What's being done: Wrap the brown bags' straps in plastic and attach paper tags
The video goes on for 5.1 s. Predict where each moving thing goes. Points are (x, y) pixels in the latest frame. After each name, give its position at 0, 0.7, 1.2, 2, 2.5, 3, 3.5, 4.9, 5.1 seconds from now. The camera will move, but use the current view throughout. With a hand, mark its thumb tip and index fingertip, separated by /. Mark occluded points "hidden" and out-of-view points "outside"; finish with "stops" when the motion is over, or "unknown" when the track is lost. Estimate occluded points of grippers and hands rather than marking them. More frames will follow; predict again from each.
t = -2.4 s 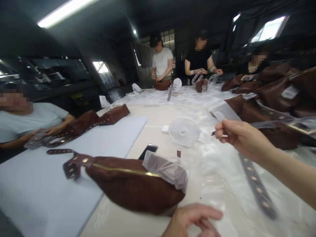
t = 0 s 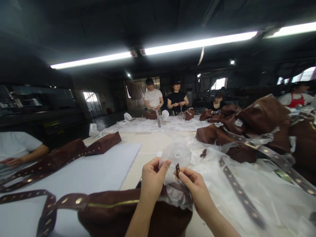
brown leather bag with gold zipper and studded strap: (129, 214) (138, 199) (135, 201) (134, 200) (145, 200) (159, 220) (146, 208) (155, 221) (156, 221)
small clear plastic sleeve: (167, 160) (141, 157) (173, 176) (158, 156) (162, 163) (155, 156) (167, 163) (159, 154) (162, 154)
left hand: (170, 160)/(168, 169) (150, 161)/(158, 168) (177, 166)/(183, 166) (162, 156)/(163, 156) (168, 160)/(167, 163) (161, 153)/(154, 150) (171, 162)/(161, 150) (164, 154)/(163, 159) (167, 155)/(166, 161)
right hand: (179, 172)/(175, 176) (178, 169)/(176, 173) (183, 175)/(177, 182) (178, 176)/(173, 184) (187, 167)/(182, 174) (182, 178)/(185, 184) (180, 174)/(177, 177) (180, 180)/(183, 185) (178, 184)/(182, 189)

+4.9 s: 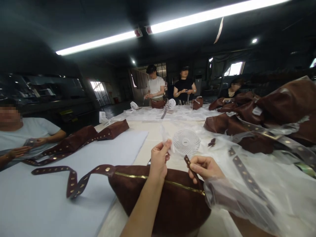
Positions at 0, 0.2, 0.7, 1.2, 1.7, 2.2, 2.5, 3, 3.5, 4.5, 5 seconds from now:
brown leather bag with gold zipper and studded strap: (162, 199) (164, 198) (162, 199) (160, 192) (159, 185) (158, 185) (158, 185) (160, 197) (161, 198) (159, 194) (162, 197)
small clear plastic sleeve: (166, 140) (170, 139) (175, 142) (175, 149) (179, 151) (181, 154) (177, 154) (168, 147) (173, 147) (177, 152) (188, 165)
left hand: (172, 139)/(170, 145) (175, 140)/(174, 146) (180, 143)/(178, 149) (182, 148)/(179, 157) (185, 152)/(183, 156) (187, 156)/(185, 158) (184, 154)/(180, 158) (171, 141)/(170, 146) (179, 145)/(175, 154) (186, 153)/(181, 159) (199, 171)/(194, 172)

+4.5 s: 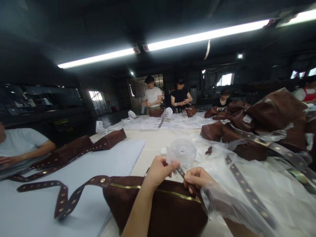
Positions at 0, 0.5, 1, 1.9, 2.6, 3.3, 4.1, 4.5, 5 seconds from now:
brown leather bag with gold zipper and studded strap: (157, 207) (160, 210) (160, 208) (151, 201) (151, 202) (156, 205) (149, 204) stops
small clear plastic sleeve: (174, 161) (185, 175) (193, 178) (192, 178) (192, 177) (192, 177) (192, 178) (192, 178) (190, 182)
left hand: (182, 162)/(178, 169) (195, 180)/(191, 182) unknown
right hand: (184, 176)/(186, 187) (199, 172)/(196, 176) (203, 184)/(195, 180) (195, 188)/(186, 185) (196, 190)/(185, 185) (195, 189)/(186, 185) (196, 189)/(187, 186) (194, 190)/(183, 183) (191, 192)/(183, 183)

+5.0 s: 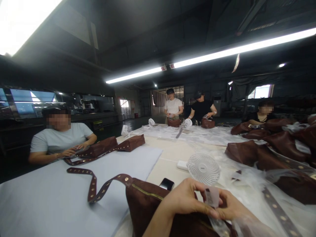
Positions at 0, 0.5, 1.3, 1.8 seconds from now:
brown leather bag with gold zipper and studded strap: (167, 215) (169, 213) (178, 220) (176, 221)
small clear plastic sleeve: (213, 203) (209, 196) (209, 189) (207, 190)
left hand: (224, 225)/(220, 206) (220, 210)/(212, 199) (219, 202)/(213, 193) (209, 184)/(206, 186)
right hand: (213, 215)/(203, 203) (214, 201)/(217, 201) (218, 214)/(214, 201) (216, 212)/(207, 195)

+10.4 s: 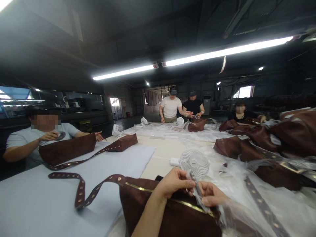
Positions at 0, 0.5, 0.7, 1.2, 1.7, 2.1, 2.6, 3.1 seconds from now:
brown leather bag with gold zipper and studded strap: (168, 211) (167, 208) (167, 210) (166, 209) (166, 209) (167, 209) (169, 212) (173, 219)
left hand: (196, 184)/(194, 187) (196, 185)/(195, 187) (197, 188)/(195, 188) (197, 187)/(195, 188) (198, 188)/(196, 189) (198, 186)/(196, 188) (198, 183)/(197, 185) (197, 176)/(195, 182)
right hand: (206, 204)/(204, 197) (201, 195)/(197, 198) (202, 196)/(197, 199) (203, 198)/(196, 198) (203, 196)/(193, 193) (201, 191)/(195, 197) (201, 188)/(198, 195) (199, 183)/(200, 188)

